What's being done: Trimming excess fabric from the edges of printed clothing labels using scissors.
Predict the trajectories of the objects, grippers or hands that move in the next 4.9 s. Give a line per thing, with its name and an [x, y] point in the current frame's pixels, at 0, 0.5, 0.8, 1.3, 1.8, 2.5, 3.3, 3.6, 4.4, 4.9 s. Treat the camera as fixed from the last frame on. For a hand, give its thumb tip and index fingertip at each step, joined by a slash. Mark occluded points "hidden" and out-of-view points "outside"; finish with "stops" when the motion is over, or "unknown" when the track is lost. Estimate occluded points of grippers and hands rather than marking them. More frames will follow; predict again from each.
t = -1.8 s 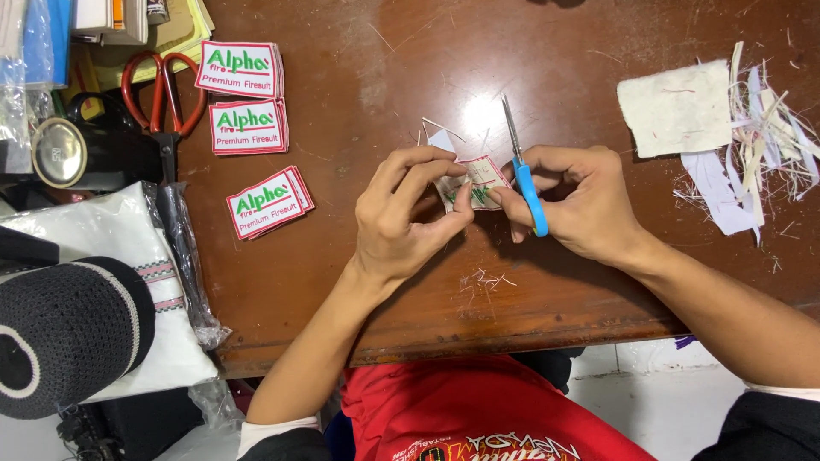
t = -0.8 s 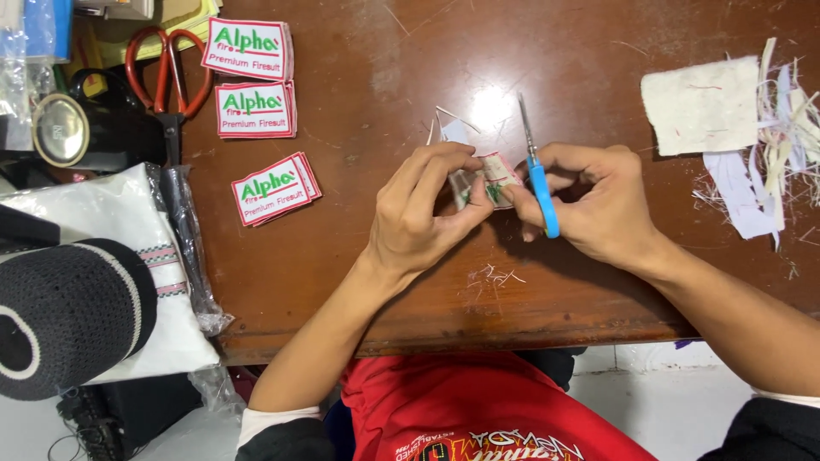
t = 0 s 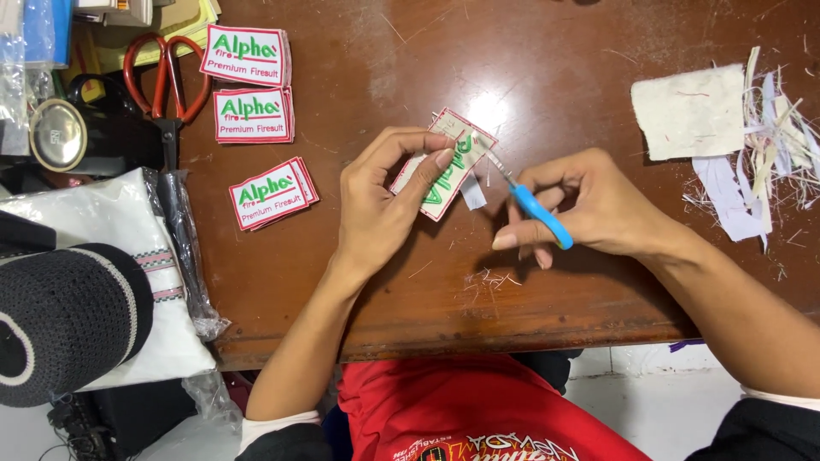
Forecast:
blue-handled scissors: [518, 191] [513, 190] [517, 188] [499, 211] [495, 200] [543, 147] [609, 96] [567, 123] [537, 150] [545, 144]
embroidered Alpha label with red border: [443, 164] [453, 172] [459, 162] [462, 151] [465, 148] [458, 141] [548, 113] [513, 157] [472, 157] [474, 188]
left hand: [446, 154]/[448, 141] [453, 164]/[457, 155] [454, 162]/[455, 155] [441, 143]/[445, 139] [442, 142]/[446, 141] [439, 135]/[444, 131] [492, 207]/[458, 117] [470, 177]/[478, 150] [476, 174]/[469, 145] [485, 215]/[466, 151]
right hand: [500, 244]/[512, 235] [495, 240]/[505, 235] [501, 237]/[513, 232] [487, 262]/[498, 254] [491, 239]/[503, 251] [505, 183]/[510, 159] [546, 122]/[562, 123] [520, 158]/[537, 163] [510, 186]/[515, 178] [512, 179]/[519, 175]

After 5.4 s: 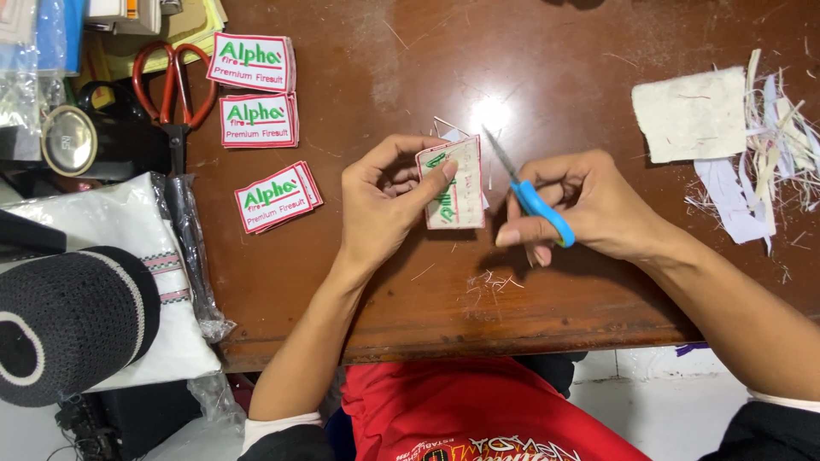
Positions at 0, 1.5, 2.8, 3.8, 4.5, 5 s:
blue-handled scissors: [520, 188] [530, 157] [566, 129] [507, 205] [504, 198] [496, 198]
embroidered Alpha label with red border: [452, 184] [484, 203] [514, 173] [449, 196] [447, 189] [462, 179]
left hand: [454, 167]/[442, 142] [486, 187]/[476, 146] [430, 175]/[457, 149] [457, 166]/[454, 144] [447, 161]/[449, 142] [457, 160]/[448, 139]
right hand: [501, 243]/[508, 222] [496, 193]/[505, 188] [527, 162]/[539, 163] [493, 257]/[504, 252] [493, 248]/[503, 246] [483, 244]/[488, 244]

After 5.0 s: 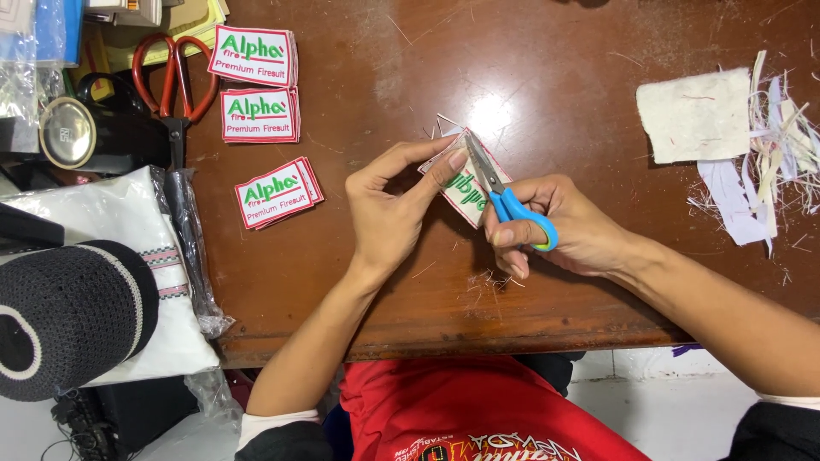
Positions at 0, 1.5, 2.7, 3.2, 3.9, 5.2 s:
blue-handled scissors: [501, 196] [511, 198] [498, 202] [521, 188] [536, 167] [528, 165]
embroidered Alpha label with red border: [466, 177] [468, 173] [478, 175] [475, 175] [502, 208] [505, 218]
left hand: [462, 157]/[453, 136] [459, 159]/[445, 138] [471, 162]/[459, 142] [468, 163]/[457, 145] [499, 187]/[501, 170] [495, 175]/[497, 168]
right hand: [486, 242]/[492, 242] [492, 252]/[500, 239] [484, 250]/[483, 242] [491, 234]/[496, 225] [513, 201]/[516, 194] [509, 201]/[513, 201]

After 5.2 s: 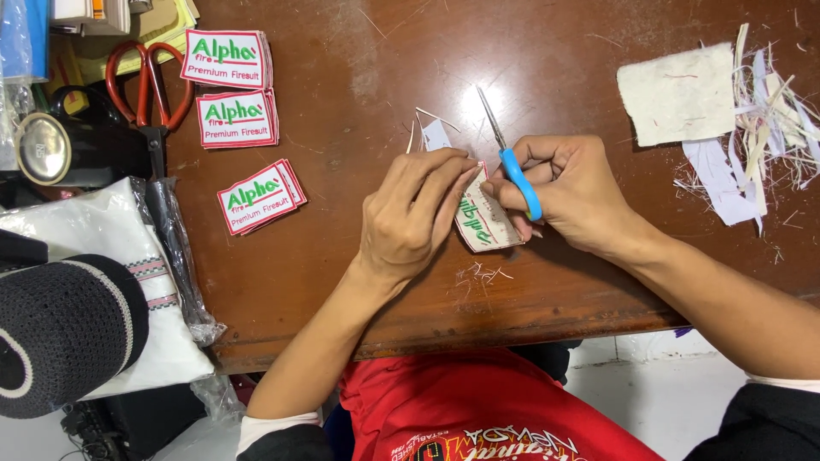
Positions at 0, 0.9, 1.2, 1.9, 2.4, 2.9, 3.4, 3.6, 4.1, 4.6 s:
blue-handled scissors: [506, 155] [509, 154] [507, 161] [533, 160] [495, 195] [496, 192] [496, 192] [494, 190] [558, 119] [535, 137]
embroidered Alpha label with red border: [484, 211] [489, 205] [490, 201] [483, 180] [492, 167] [488, 166] [488, 167] [487, 166] [487, 162] [494, 182]
left hand: [470, 168]/[472, 160] [465, 166]/[462, 162] [467, 172]/[463, 170] [443, 158]/[448, 159] [431, 153]/[440, 154] [431, 155]/[439, 154] [430, 154]/[439, 154] [430, 154]/[437, 155] [424, 152]/[433, 148] [437, 158]/[445, 157]
right hand: [489, 193]/[493, 193] [488, 186]/[497, 186] [486, 185]/[496, 181] [506, 222]/[523, 207] [481, 249]/[516, 246] [484, 242]/[519, 243] [485, 242]/[524, 240] [482, 244]/[524, 238] [511, 164]/[530, 104] [505, 172]/[518, 169]

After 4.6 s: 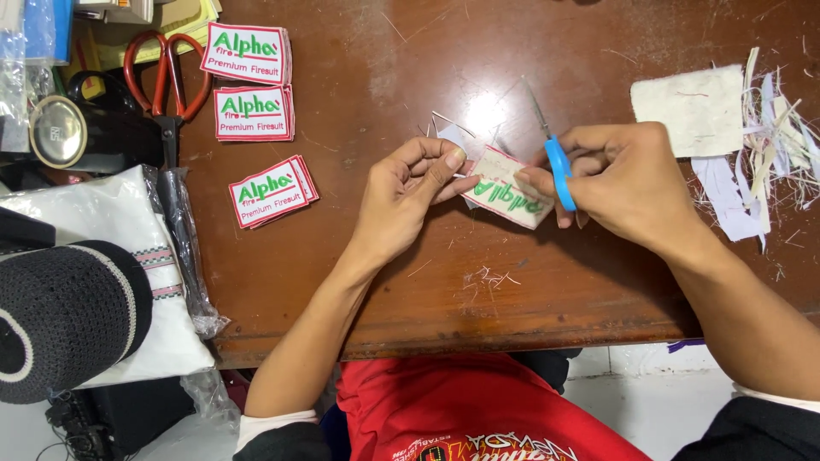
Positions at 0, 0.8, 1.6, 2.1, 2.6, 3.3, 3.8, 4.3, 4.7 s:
blue-handled scissors: [552, 145] [539, 162] [534, 167] [550, 180] [516, 202] [524, 196] [561, 147] [541, 159] [529, 190]
embroidered Alpha label with red border: [510, 187] [510, 197] [503, 201] [498, 186] [501, 179] [494, 174] [520, 169] [497, 186] [486, 174]
left hand: [456, 161]/[462, 160] [479, 176]/[480, 162] [474, 181]/[473, 178] [460, 170]/[460, 166] [459, 168]/[458, 162] [457, 163]/[457, 159] [447, 151]/[460, 172] [476, 183]/[478, 162] [455, 164]/[451, 142]
right hand: [521, 177]/[533, 175] [517, 197]/[538, 205] [512, 200]/[533, 204] [528, 244]/[545, 223] [500, 255]/[509, 249] [509, 255]/[517, 243] [530, 177]/[547, 181] [510, 206]/[526, 186] [507, 249]/[530, 182]

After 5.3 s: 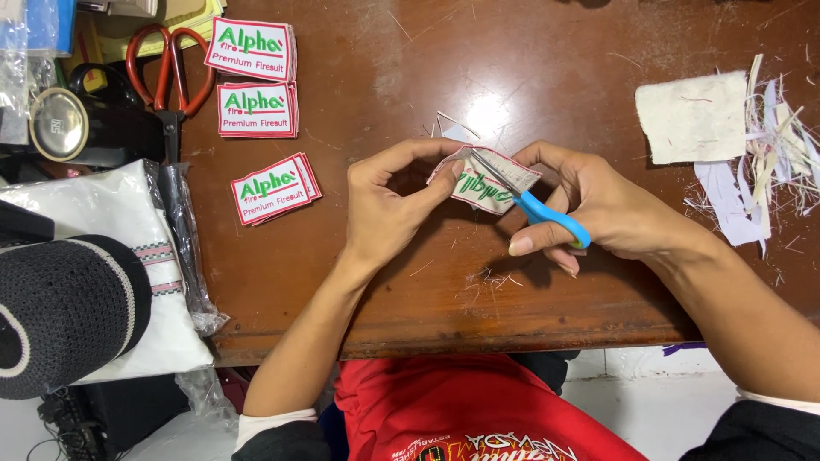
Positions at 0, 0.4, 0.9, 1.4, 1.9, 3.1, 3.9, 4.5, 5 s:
blue-handled scissors: [524, 200] [518, 195] [504, 197] [516, 192] [549, 156] [539, 173] [529, 208] [544, 183] [563, 136]
embroidered Alpha label with red border: [486, 178] [488, 176] [509, 168] [499, 157] [481, 192] [498, 191] [471, 196] [474, 189] [511, 173]
left hand: [461, 165]/[463, 148] [461, 165]/[458, 145] [462, 161]/[455, 141] [455, 153]/[449, 134] [473, 169]/[484, 148] [482, 180]/[480, 175] [464, 171]/[461, 165] [461, 174]/[459, 165] [447, 159]/[453, 155]
right hand: [516, 257]/[504, 194] [508, 248]/[498, 186] [487, 253]/[508, 252] [485, 248]/[499, 217] [515, 206]/[518, 170] [509, 193]/[517, 192] [519, 269]/[541, 245] [529, 238]/[537, 218] [529, 174]/[542, 169]

